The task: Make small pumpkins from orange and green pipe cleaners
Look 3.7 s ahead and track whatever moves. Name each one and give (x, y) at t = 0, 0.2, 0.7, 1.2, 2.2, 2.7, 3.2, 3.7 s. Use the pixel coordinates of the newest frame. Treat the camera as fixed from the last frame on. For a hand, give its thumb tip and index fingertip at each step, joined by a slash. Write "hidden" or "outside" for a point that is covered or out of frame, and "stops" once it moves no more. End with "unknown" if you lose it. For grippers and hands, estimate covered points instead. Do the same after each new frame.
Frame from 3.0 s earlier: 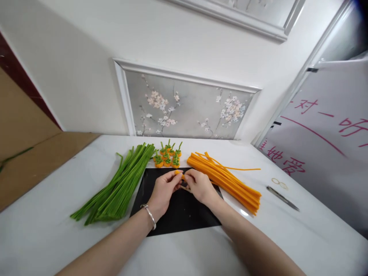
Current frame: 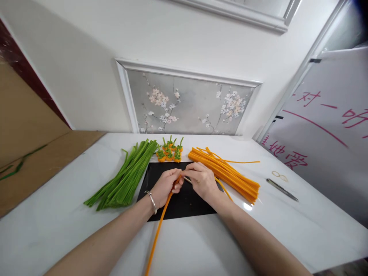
long joined orange pipe cleaner: (179, 176) (178, 176) (183, 173) (180, 180) (186, 174) (189, 180) (183, 174) (184, 175)
left hand: (185, 170)/(180, 179) (184, 167)/(183, 175) (188, 177)/(187, 178) (188, 180)/(187, 181) (191, 175)/(188, 183) (186, 180)/(186, 188) (188, 173)/(184, 180) (190, 175)/(186, 181)
right hand: (188, 173)/(178, 176) (188, 172)/(179, 174) (191, 174)/(179, 170) (189, 177)/(183, 178) (190, 174)/(191, 178) (192, 178)/(189, 182) (189, 174)/(184, 173) (189, 174)/(188, 176)

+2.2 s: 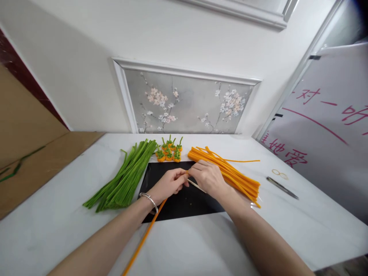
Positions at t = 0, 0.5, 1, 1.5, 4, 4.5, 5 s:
long joined orange pipe cleaner: (186, 173) (189, 179) (183, 174) (184, 175) (188, 191) (185, 189) (184, 187)
right hand: (189, 174)/(191, 178) (192, 178)/(189, 182) (189, 174)/(183, 173) (189, 174)/(187, 176) unknown

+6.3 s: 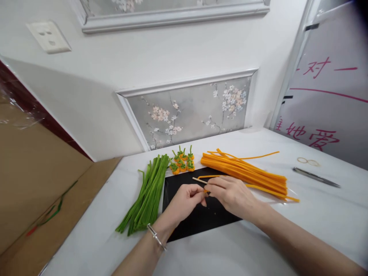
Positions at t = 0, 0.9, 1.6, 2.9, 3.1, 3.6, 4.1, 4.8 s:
long joined orange pipe cleaner: (206, 192) (209, 189) (214, 193) (224, 184) (216, 189) (265, 191) (275, 200) (288, 201)
thin wooden stick: (204, 182) (204, 182) (204, 182) (204, 182) (204, 182) (204, 182) (204, 182) (217, 182)
left hand: (205, 192)/(206, 205) (205, 192)/(210, 199) (203, 196)/(210, 203) (202, 191)/(207, 193) (205, 190)/(211, 193) (196, 196)/(200, 199) (205, 187)/(209, 197) (205, 183)/(209, 188)
right hand: (212, 191)/(204, 189) (216, 189)/(209, 190) (218, 190)/(218, 200) (238, 181)/(234, 187) (219, 188)/(213, 179) (215, 189)/(217, 190) (212, 192)/(208, 187) (226, 174)/(215, 171)

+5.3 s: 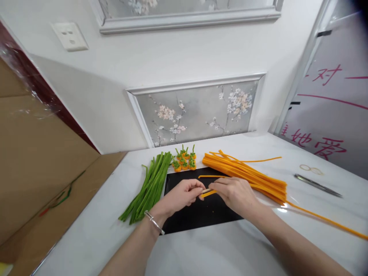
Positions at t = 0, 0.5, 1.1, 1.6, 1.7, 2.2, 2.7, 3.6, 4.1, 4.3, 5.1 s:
long joined orange pipe cleaner: (287, 203) (276, 210) (275, 204) (287, 212) (289, 214) (281, 217) (272, 205) (273, 184) (260, 191) (260, 190) (245, 209)
thin wooden stick: (207, 191) (199, 209) (205, 205) (224, 213) (228, 209) (219, 193) (213, 191) (226, 197) (210, 178) (201, 171) (206, 186)
left hand: (204, 188)/(205, 194) (202, 191)/(202, 206) (204, 209)/(207, 209) (207, 214)/(209, 215) (211, 214)/(209, 207) (203, 194)/(207, 202) (191, 196)/(199, 200) (206, 200)/(211, 201) (197, 190)/(204, 190) (193, 184)/(198, 184) (197, 194)/(203, 198)
right hand: (216, 188)/(209, 188) (209, 198)/(204, 208) (209, 195)/(208, 203) (214, 200)/(213, 205) (213, 200)/(214, 206) (210, 200)/(216, 215) (210, 204)/(214, 211) (213, 195)/(218, 201) (215, 202)/(210, 199) (214, 195)/(207, 183) (210, 196)/(203, 198)

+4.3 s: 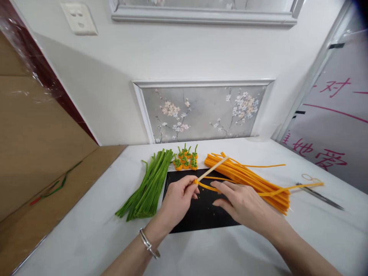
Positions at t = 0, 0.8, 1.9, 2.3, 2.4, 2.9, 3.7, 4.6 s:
long joined orange pipe cleaner: (267, 195) (252, 213) (216, 171) (221, 172) (224, 173) (209, 194) (230, 171) (224, 166)
thin wooden stick: (210, 169) (216, 184) (239, 208) (220, 171) (216, 170) (210, 188) (235, 190) (230, 183)
left hand: (196, 183)/(201, 183) (199, 194)/(205, 199) (214, 205)/(225, 204) (204, 186)/(206, 175) (201, 184)/(202, 172) (200, 190)/(208, 187) (207, 197)/(217, 190) (202, 195)/(207, 201)
right hand: (217, 196)/(211, 184) (214, 196)/(207, 198) (216, 189)/(221, 197) (213, 194)/(213, 200) (213, 197)/(212, 201) (215, 192)/(214, 193) (216, 204)/(225, 210) (210, 186)/(215, 194)

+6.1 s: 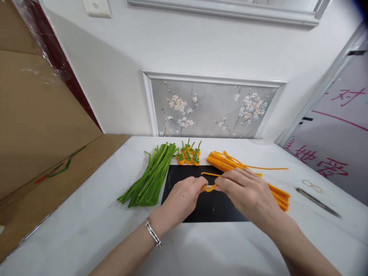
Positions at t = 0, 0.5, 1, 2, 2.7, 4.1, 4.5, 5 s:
long joined orange pipe cleaner: (210, 189) (216, 193) (210, 196) (218, 192) (212, 186) (227, 223) (232, 197) (204, 159)
thin wooden stick: (212, 186) (215, 181) (220, 176) (232, 202) (231, 183) (218, 177) (211, 192) (234, 205)
right hand: (218, 186)/(214, 188) (218, 187)/(218, 194) (215, 205)/(222, 213) (219, 181)/(222, 186) (222, 190)/(218, 178) (216, 197)/(208, 199) (215, 191)/(213, 195) (218, 190)/(221, 194)

